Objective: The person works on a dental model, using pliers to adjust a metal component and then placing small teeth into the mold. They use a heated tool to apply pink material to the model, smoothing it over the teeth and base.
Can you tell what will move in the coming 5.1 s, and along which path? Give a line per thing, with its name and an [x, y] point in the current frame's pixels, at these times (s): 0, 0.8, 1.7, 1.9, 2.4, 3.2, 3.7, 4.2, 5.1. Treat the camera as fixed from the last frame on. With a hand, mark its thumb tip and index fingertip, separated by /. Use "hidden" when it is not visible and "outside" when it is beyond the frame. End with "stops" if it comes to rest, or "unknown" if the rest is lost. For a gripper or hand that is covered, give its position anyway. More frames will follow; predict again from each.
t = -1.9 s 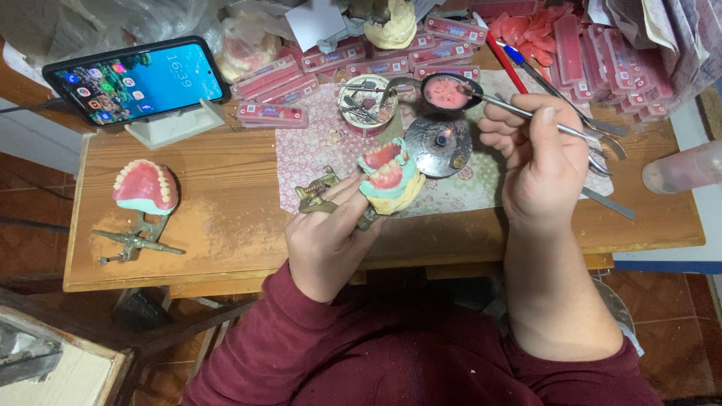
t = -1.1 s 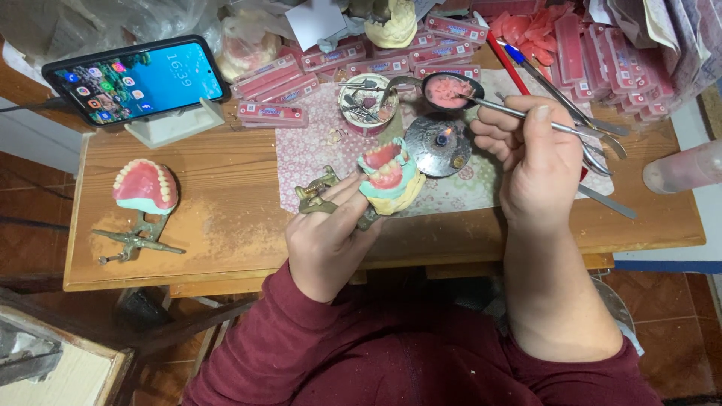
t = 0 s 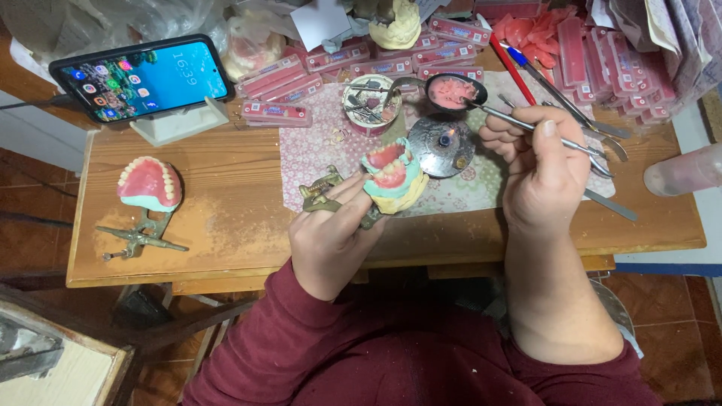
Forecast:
double-ended metal wax spatula: [535, 129] [533, 124] [529, 122] [539, 122] [541, 121] [528, 138] [526, 143] [526, 142] [484, 194]
right hand: [550, 122]/[522, 116] [561, 114]/[524, 111] [551, 114]/[518, 109] [572, 112]/[532, 111] [559, 114]/[532, 115] [552, 126]/[518, 128] [545, 130]/[513, 131] [547, 130]/[515, 131] [513, 189]/[477, 186]

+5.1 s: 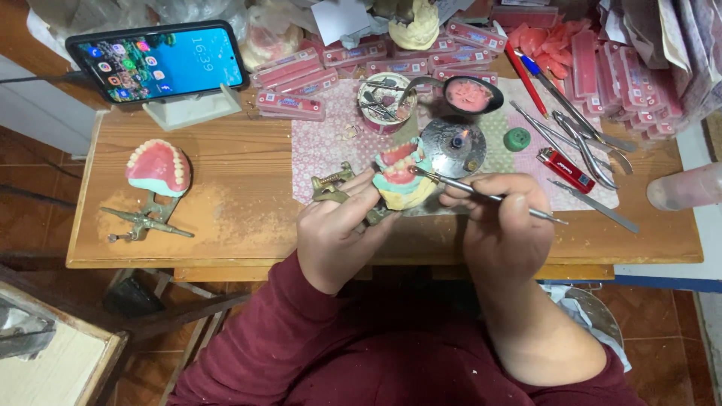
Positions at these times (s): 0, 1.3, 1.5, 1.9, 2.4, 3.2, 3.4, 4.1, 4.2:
double-ended metal wax spatula: [491, 197] [464, 218] [455, 226] [461, 228] [460, 230] [466, 233] [463, 236] [485, 211] [484, 207]
right hand: [520, 194]/[484, 189] [481, 235]/[464, 205] [451, 232]/[446, 207] [452, 232]/[445, 209] [452, 236]/[447, 213] [458, 241]/[452, 216] [455, 242]/[448, 216] [506, 235]/[476, 207] [517, 224]/[478, 204]

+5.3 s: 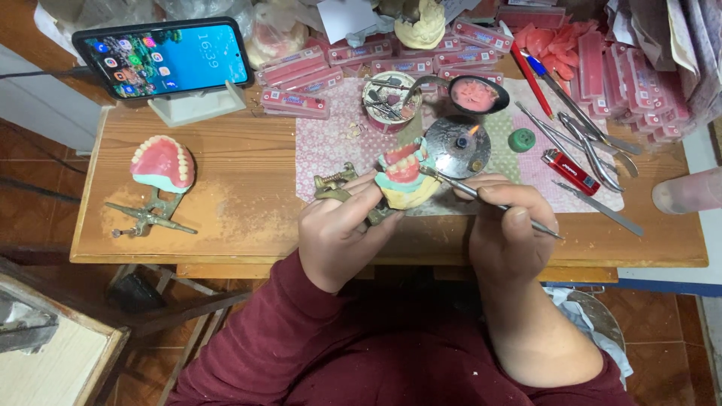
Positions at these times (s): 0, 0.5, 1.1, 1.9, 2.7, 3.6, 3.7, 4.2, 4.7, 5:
double-ended metal wax spatula: [494, 203] [529, 158] [529, 156] [528, 159] [490, 220] [471, 223] [481, 224] [478, 227] [472, 236] [478, 238]
right hand: [518, 215]/[486, 198] [559, 150]/[525, 145] [553, 148]/[517, 142] [555, 150]/[517, 143] [485, 214]/[470, 192] [459, 210]/[452, 196] [466, 211]/[458, 197] [467, 218]/[459, 201] [460, 227]/[453, 207] [468, 226]/[457, 207]

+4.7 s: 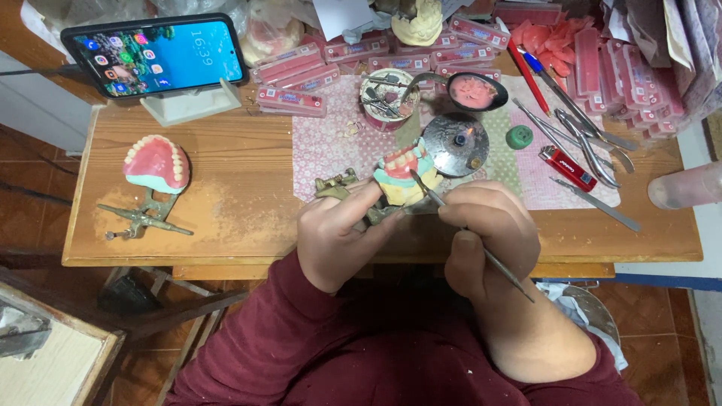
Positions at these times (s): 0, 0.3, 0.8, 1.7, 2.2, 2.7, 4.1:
partial denture model on yellow plaster base with brass articulator: [396, 178] [397, 179] [399, 188] [402, 190] [402, 192] [404, 193] [399, 180]
double-ended metal wax spatula: [472, 235] [477, 236] [485, 171] [487, 180] [497, 174] [487, 183] [531, 154]
left hand: [397, 214]/[384, 183] [397, 215]/[386, 182] [395, 221]/[388, 187] [396, 220]/[390, 191] [395, 223]/[391, 193] [397, 223]/[394, 195] [393, 215]/[387, 189]
right hand: [459, 226]/[451, 206] [467, 225]/[456, 206] [511, 162]/[490, 164] [512, 168]/[489, 176] [520, 166]/[499, 172] [515, 172]/[490, 179] [540, 143]/[517, 140]

